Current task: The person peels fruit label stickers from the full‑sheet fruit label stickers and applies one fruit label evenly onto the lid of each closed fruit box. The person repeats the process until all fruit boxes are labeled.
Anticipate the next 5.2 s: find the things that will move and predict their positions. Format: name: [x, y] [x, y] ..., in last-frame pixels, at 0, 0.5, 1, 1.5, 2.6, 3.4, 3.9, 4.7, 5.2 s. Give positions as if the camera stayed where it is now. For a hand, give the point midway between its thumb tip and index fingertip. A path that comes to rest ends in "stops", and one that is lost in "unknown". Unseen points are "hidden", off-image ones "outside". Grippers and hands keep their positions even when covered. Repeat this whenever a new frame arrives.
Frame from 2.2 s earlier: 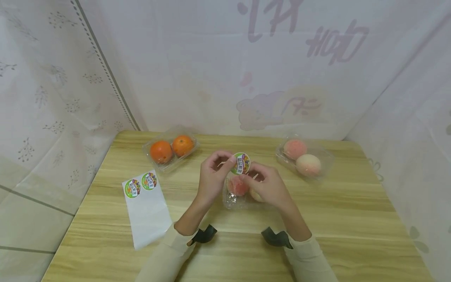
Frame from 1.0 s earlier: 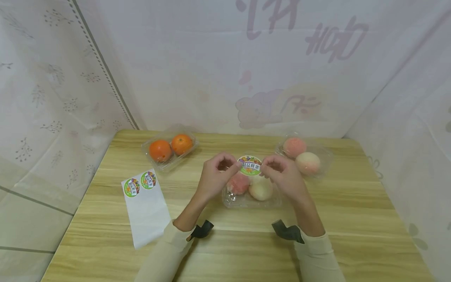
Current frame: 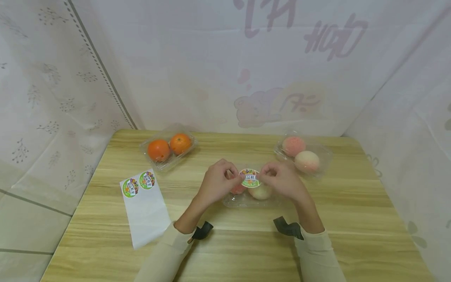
right hand: [268, 179] [269, 183] [268, 184] [267, 183] [267, 183] [260, 181] [258, 184] [266, 183] [269, 183]

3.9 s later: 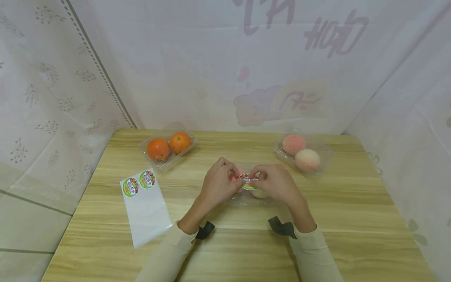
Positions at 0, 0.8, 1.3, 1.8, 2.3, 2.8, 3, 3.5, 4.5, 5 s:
oval fruit label sticker: [249, 182] [249, 182] [249, 182] [249, 182] [249, 182] [249, 182] [249, 181] [246, 179] [238, 161] [237, 152]
clear plastic box of two peaches: [249, 187] [249, 187] [249, 187] [249, 187] [249, 187] [250, 185] [250, 185] [248, 182] [240, 164] [238, 155]
left hand: [248, 181] [248, 180] [247, 181] [236, 178] [228, 183] [235, 190] [236, 190] [234, 186] [228, 169] [227, 160]
right hand: [259, 182] [266, 181] [269, 181] [276, 179] [284, 185] [283, 193] [283, 194] [281, 191] [269, 170] [267, 160]

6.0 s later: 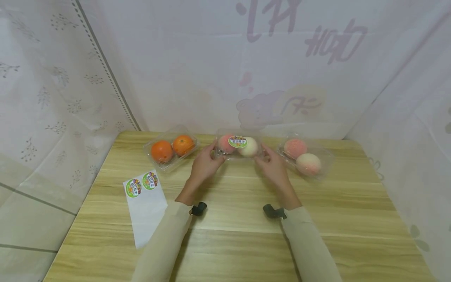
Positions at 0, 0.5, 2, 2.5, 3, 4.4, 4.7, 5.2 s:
clear plastic box of two oranges: [173, 149] [173, 149] [173, 149] [173, 149] [172, 149] [173, 152] [174, 153] [177, 157]
left hand: [229, 147] [229, 145] [172, 156] [161, 159] [163, 158] [163, 160] [164, 161] [165, 165]
right hand: [267, 150] [267, 148] [241, 152] [213, 150] [206, 145] [204, 147] [204, 149] [205, 154]

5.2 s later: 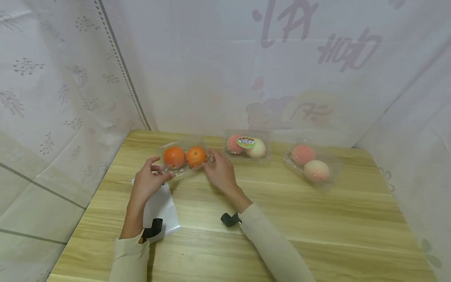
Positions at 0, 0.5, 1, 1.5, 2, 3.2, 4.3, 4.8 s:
clear plastic box of two oranges: [185, 158] [187, 163] [192, 171] [197, 177] [204, 181] [234, 183] [244, 181] [244, 182]
left hand: [174, 165] [175, 169] [179, 175] [184, 180] [190, 183] [221, 183] [231, 182] [231, 184]
right hand: [213, 157] [214, 163] [218, 170] [223, 176] [230, 180] [261, 183] [272, 184] [272, 185]

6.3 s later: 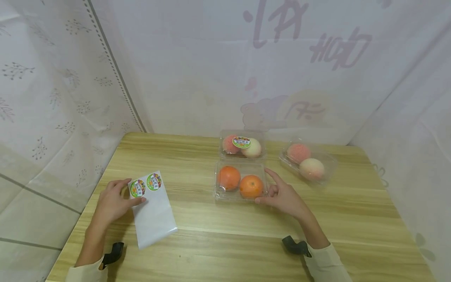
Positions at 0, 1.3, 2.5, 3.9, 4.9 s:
white sheet of fruit label stickers: [151, 209] [156, 209] [206, 210] [241, 196] [238, 196]
left hand: [144, 190] [156, 192] [207, 190] [240, 181] [241, 184]
right hand: [268, 184] [268, 185] [276, 178] [245, 175] [247, 175]

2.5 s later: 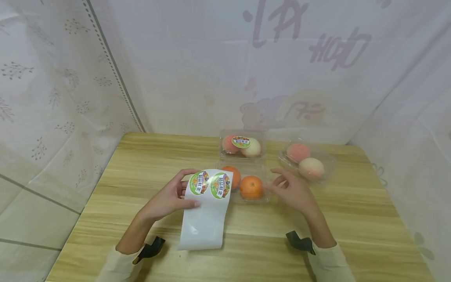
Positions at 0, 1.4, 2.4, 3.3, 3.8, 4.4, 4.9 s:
white sheet of fruit label stickers: [206, 209] [241, 195] stops
left hand: [207, 189] [240, 181] [241, 184] stops
right hand: [275, 178] [245, 175] [247, 174] stops

